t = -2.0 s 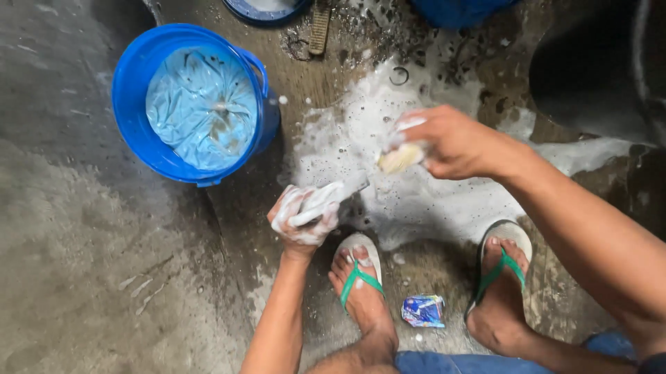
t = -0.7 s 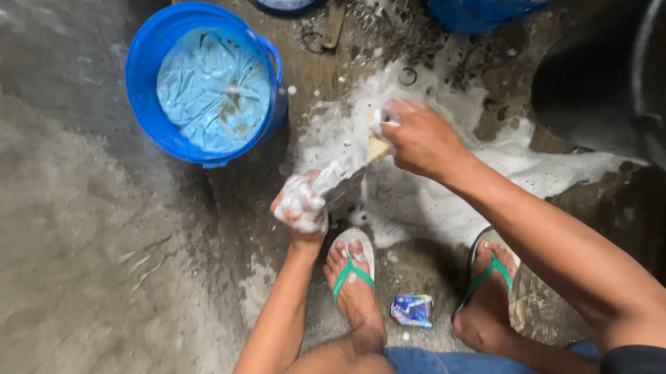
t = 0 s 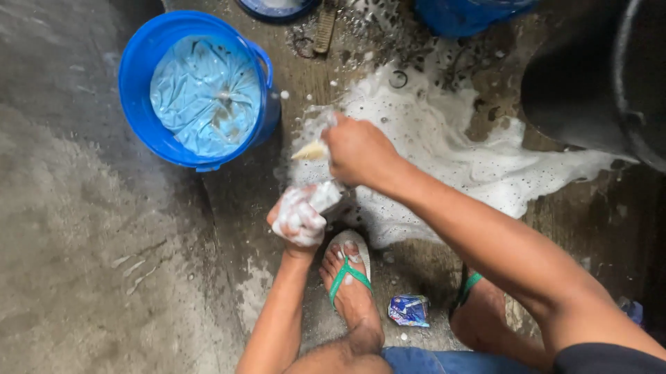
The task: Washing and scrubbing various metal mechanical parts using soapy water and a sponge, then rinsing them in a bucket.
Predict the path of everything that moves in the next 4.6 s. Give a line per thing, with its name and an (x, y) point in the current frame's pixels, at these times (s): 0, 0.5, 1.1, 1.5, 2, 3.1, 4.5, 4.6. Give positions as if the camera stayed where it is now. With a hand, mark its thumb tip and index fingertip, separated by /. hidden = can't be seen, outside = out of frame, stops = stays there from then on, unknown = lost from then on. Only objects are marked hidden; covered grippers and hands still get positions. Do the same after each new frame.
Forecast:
round silver metal housing: (326, 199) (314, 227) (326, 183) (320, 187) (332, 189) (333, 189) (344, 217) (335, 208)
yellow sponge: (311, 152) (317, 203) (355, 166) (359, 188) (353, 159) (363, 166) (379, 178) (366, 190)
left hand: (312, 205)/(318, 207) (330, 205)/(315, 198) (321, 211)/(311, 198) (312, 214)/(300, 206) (332, 194)/(317, 194) (334, 201)/(323, 203) (341, 205)/(335, 201) (346, 205)/(339, 200)
right hand: (342, 164)/(332, 146) (337, 216)/(317, 185) (354, 194)/(355, 173) (365, 210)/(355, 192) (357, 183)/(351, 168) (374, 188)/(365, 165) (384, 184)/(375, 174) (370, 199)/(357, 188)

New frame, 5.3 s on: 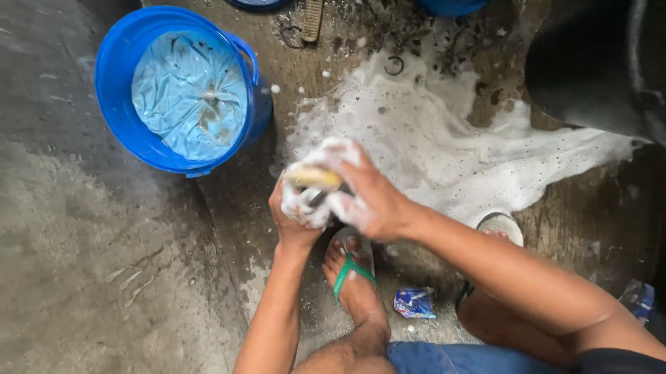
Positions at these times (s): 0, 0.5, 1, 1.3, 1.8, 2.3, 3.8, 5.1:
round silver metal housing: (314, 199) (321, 211) (311, 196) (320, 198) (312, 189) (336, 181) (357, 155) (359, 165)
yellow sponge: (314, 178) (317, 199) (313, 163) (344, 169) (342, 203) (334, 156) (371, 199) (359, 221)
left hand: (330, 196)/(316, 202) (309, 197)/(302, 195) (293, 197)/(289, 189) (289, 208)/(293, 186) (294, 176)/(273, 168) (319, 146)/(298, 136) (356, 161)/(331, 149) (351, 167)/(336, 157)
right hand: (332, 202)/(309, 167) (345, 198)/(328, 187) (334, 166)/(331, 158) (357, 177)/(352, 176) (354, 197)/(345, 186) (345, 162)/(342, 154) (383, 217)/(375, 196) (373, 222)/(362, 213)

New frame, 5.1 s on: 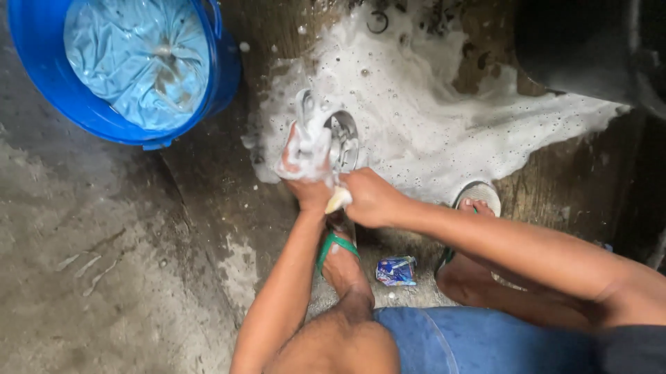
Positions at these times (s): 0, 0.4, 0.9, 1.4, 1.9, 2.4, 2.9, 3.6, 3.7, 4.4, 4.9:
round silver metal housing: (335, 140) (316, 154) (321, 156) (318, 154) (326, 161) (331, 155) (332, 151) (360, 134) (364, 123) (361, 108) (369, 120)
yellow sponge: (337, 201) (328, 140) (331, 203) (335, 187) (353, 199) (353, 198) (351, 192) (416, 143) (382, 156) (379, 147) (372, 176)
left hand: (327, 142)/(310, 131) (282, 144)/(274, 146) (288, 149)/(275, 149) (292, 152)/(283, 150) (296, 143)/(278, 139) (306, 149)/(287, 142) (310, 139)/(298, 132) (353, 121)/(334, 108) (344, 121)/(343, 106) (345, 118)/(325, 92) (358, 117)/(334, 92)
right hand: (352, 202)/(340, 192) (321, 160)/(319, 144) (340, 205)/(329, 187) (348, 181)/(330, 164) (356, 172)/(353, 176) (359, 193)/(357, 189) (366, 186)/(353, 183) (431, 158)/(407, 126) (400, 168)/(382, 137) (384, 149)/(379, 140) (385, 163)/(375, 150)

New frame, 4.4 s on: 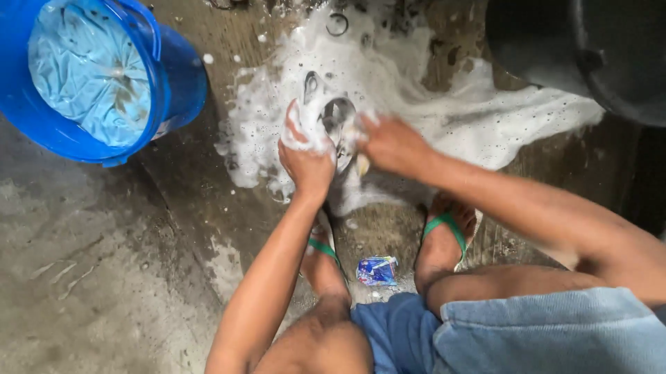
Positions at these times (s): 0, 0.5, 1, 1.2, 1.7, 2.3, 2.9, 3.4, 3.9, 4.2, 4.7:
round silver metal housing: (335, 127) (343, 138) (333, 139) (330, 150) (344, 143) (361, 147) (354, 142) (359, 138) (355, 144) (358, 139) (358, 131)
yellow sponge: (361, 162) (357, 189) (375, 149) (341, 139) (365, 186) (376, 178) (378, 163) (370, 171) (363, 192) (364, 188) (363, 183)
left hand: (321, 137)/(300, 114) (332, 136)/(308, 114) (330, 162)/(301, 150) (319, 154)/(297, 146) (334, 159)/(322, 139) (339, 133)/(330, 116) (344, 153)/(329, 120) (343, 153)/(338, 116) (335, 163)/(330, 124) (337, 157)/(330, 119) (344, 153)/(334, 113)
right hand: (366, 163)/(362, 155) (369, 177)/(359, 165) (383, 156)/(369, 138) (356, 152)/(350, 132) (383, 180)/(368, 164) (376, 162)/(378, 158) (390, 165)/(382, 158) (385, 172)/(375, 158) (377, 191)/(357, 180) (379, 180)/(369, 169) (381, 178)/(370, 164)

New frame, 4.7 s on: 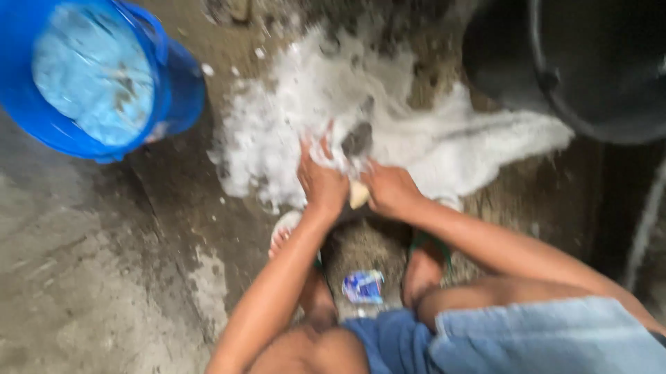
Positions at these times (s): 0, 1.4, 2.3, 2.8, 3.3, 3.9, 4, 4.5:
round silver metal housing: (356, 141) (343, 160) (352, 141) (341, 153) (350, 150) (348, 145) (349, 150) (349, 157)
yellow sponge: (358, 193) (353, 161) (364, 155) (381, 148) (363, 133) (374, 141) (372, 117) (388, 115)
left hand: (341, 162)/(334, 123) (325, 151)/(317, 136) (353, 147)/(330, 123) (333, 157)/(311, 149) (342, 134)/(332, 140) (349, 145)/(342, 159) (352, 145)/(345, 159) (330, 136)/(327, 145)
right hand: (375, 189)/(366, 175) (360, 147)/(357, 142) (373, 166)/(368, 147) (377, 158)/(379, 150) (371, 149)/(371, 131) (385, 151)/(373, 138) (375, 138)/(365, 121) (388, 128)/(375, 114)

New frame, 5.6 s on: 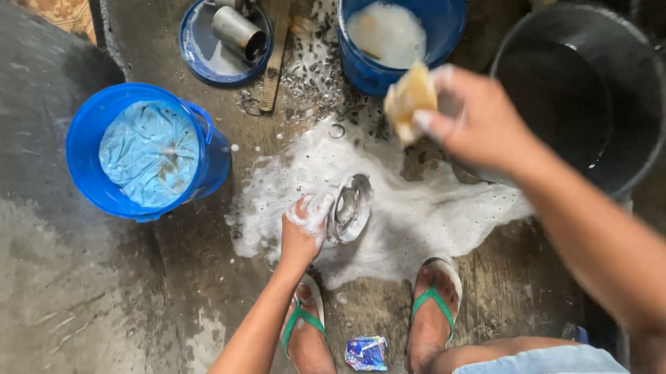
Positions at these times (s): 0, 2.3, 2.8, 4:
round silver metal housing: (349, 209) (467, 155) (436, 163) (437, 153)
yellow sponge: (410, 101) (404, 6) stops
left hand: (327, 200)/(328, 197) (471, 171)/(465, 141) (443, 142)/(433, 146) (423, 140)/(420, 127)
right hand: (421, 125)/(419, 94) (532, 131)/(496, 136) (545, 105)/(518, 97) (525, 118)/(485, 127)

